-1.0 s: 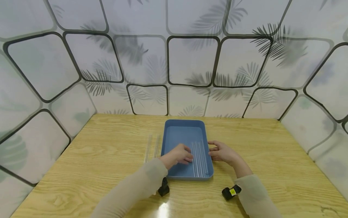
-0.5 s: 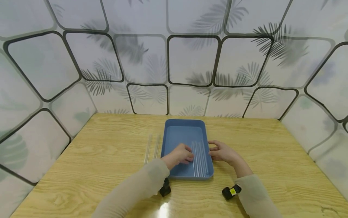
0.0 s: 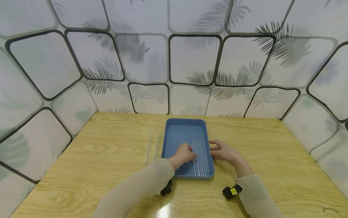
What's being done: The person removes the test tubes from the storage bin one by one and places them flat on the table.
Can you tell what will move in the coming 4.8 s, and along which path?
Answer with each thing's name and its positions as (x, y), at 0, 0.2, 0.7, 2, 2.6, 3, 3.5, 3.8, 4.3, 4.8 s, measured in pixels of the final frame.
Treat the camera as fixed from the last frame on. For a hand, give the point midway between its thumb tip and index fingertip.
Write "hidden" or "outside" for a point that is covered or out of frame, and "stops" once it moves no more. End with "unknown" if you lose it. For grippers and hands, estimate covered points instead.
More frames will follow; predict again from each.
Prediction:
clear glass test tube: (195, 158) (195, 158) (196, 158) (192, 155) (190, 151) (182, 149) (169, 146) (162, 146) (151, 148) (146, 149)
left hand: (195, 153) (195, 153) (195, 153) (193, 149) (191, 144) (183, 142) (170, 139) (162, 139) (151, 142) (145, 142)

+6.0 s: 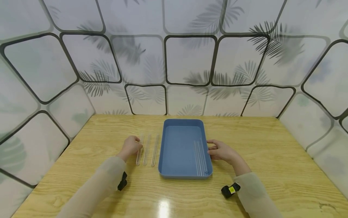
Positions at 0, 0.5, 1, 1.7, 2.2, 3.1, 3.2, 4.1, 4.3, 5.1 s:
left hand: (140, 144) (141, 144) (140, 144) (139, 144) (139, 143) (150, 135) (153, 135) (171, 136) (173, 136) (180, 137)

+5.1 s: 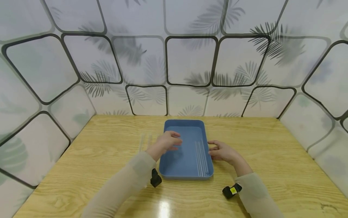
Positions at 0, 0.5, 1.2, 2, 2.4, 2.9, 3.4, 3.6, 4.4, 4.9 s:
left hand: (181, 138) (185, 140) (191, 145) (195, 151) (196, 152) (197, 152) (198, 154) (199, 155) (200, 155) (200, 150)

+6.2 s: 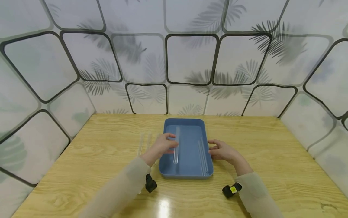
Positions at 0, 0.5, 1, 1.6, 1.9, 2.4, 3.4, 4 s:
clear glass test tube: (177, 145) (163, 146) (156, 148) (146, 151) (140, 151) (134, 151) stops
left hand: (178, 140) (164, 141) (156, 143) (145, 145) (140, 145) (134, 144) stops

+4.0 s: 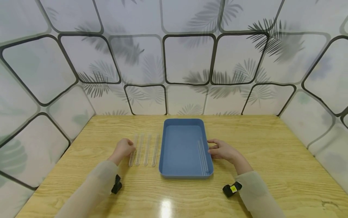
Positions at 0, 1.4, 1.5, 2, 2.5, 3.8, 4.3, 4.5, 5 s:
left hand: (133, 147) (132, 147) (132, 147) (132, 146) (132, 146) (154, 138) (164, 139) (171, 141) (180, 146)

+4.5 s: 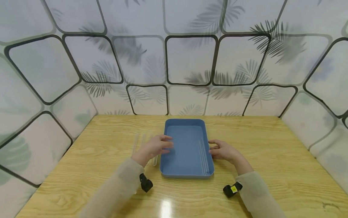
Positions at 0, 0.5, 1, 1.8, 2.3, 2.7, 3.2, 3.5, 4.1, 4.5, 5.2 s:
clear glass test tube: (202, 157) (202, 157) (202, 157) (202, 157) (203, 157) (204, 157) (205, 156) (205, 156) (204, 155) (203, 151) (195, 149)
left hand: (172, 141) (181, 146) (191, 151) (200, 154) (202, 155) (205, 154) (206, 154) (205, 155) (204, 151) (203, 149) (195, 146)

